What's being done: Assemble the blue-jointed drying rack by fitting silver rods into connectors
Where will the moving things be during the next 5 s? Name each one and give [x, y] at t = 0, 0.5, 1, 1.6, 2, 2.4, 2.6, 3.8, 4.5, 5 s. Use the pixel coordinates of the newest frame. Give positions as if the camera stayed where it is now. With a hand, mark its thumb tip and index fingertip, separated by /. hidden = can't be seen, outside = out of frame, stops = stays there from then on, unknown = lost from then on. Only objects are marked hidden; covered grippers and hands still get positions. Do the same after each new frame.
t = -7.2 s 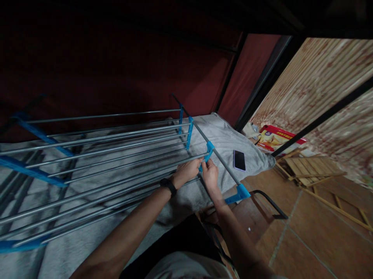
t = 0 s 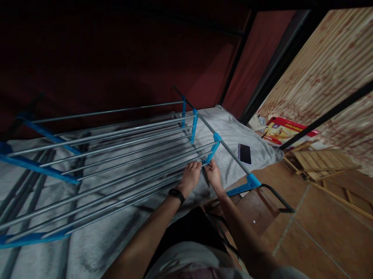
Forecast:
left hand: [198, 171]/[203, 164] [205, 167]/[206, 161] [205, 165]/[206, 161] [205, 163]/[206, 159] [205, 163]/[205, 158] [206, 163]/[207, 161] [208, 170]/[209, 163] [67, 243]/[33, 241] [73, 247]/[57, 231] [112, 228]/[109, 214]
right hand: [205, 166]/[205, 158] [207, 166]/[206, 164] [205, 166]/[206, 164] [206, 165]/[206, 162] [206, 165]/[206, 162] [206, 165]/[206, 162] [207, 169]/[208, 166] [211, 167]/[212, 157] [210, 168]/[209, 158] [211, 173]/[213, 162]

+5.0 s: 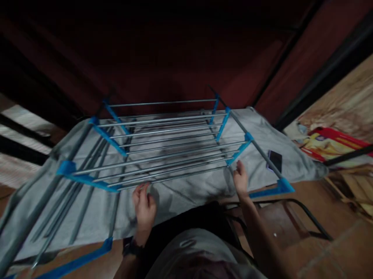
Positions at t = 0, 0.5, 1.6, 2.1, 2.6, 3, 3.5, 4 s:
left hand: [149, 193]/[148, 183] [209, 172]/[212, 167] [210, 170]/[219, 163] [211, 170]/[219, 163] [211, 170]/[220, 163] [211, 170]/[219, 163] [212, 169]/[218, 163] [214, 168]/[219, 163]
right hand: [235, 171]/[238, 162] [231, 170]/[230, 162] [228, 165]/[230, 162] [228, 164]/[230, 163] [228, 165]/[229, 164] [230, 165]/[229, 163] stops

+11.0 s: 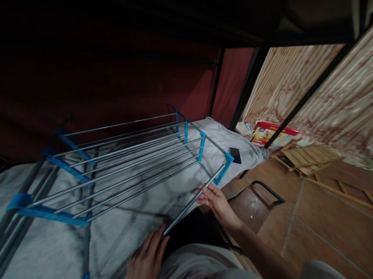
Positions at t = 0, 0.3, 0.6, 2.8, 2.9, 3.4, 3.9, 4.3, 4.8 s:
blue-jointed drying rack: [146, 165] [146, 165] [146, 165] [143, 170] [143, 168] [144, 168] [136, 176] stops
silver rod: [178, 219] [183, 205] [179, 204] [161, 218] [161, 215] [162, 217] [166, 213] [162, 216] [154, 223]
left hand: [163, 242]/[171, 228] [176, 220]/[177, 207] [173, 216]/[173, 205] [179, 204]/[186, 190] [178, 204]/[186, 190] [178, 205]/[187, 191] [182, 203]/[182, 189] [172, 211]/[172, 206] [141, 236]/[142, 216]
right hand: [204, 188]/[200, 189] [209, 182]/[204, 183] [208, 179]/[203, 180] [233, 156]/[227, 153] stops

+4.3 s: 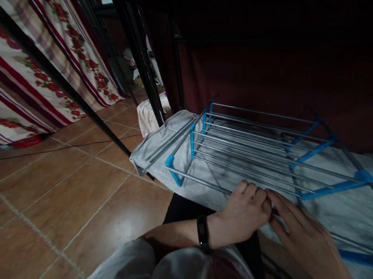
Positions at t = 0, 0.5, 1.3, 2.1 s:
silver rod: [248, 200] [241, 198] [236, 195] [237, 194]
left hand: [263, 208]/[263, 203] [230, 195]/[236, 184] [180, 175]/[163, 150] [173, 168]/[172, 154]
right hand: [277, 219]/[262, 206] [270, 221]/[255, 204] [246, 205]/[229, 188] [246, 203]/[231, 186]

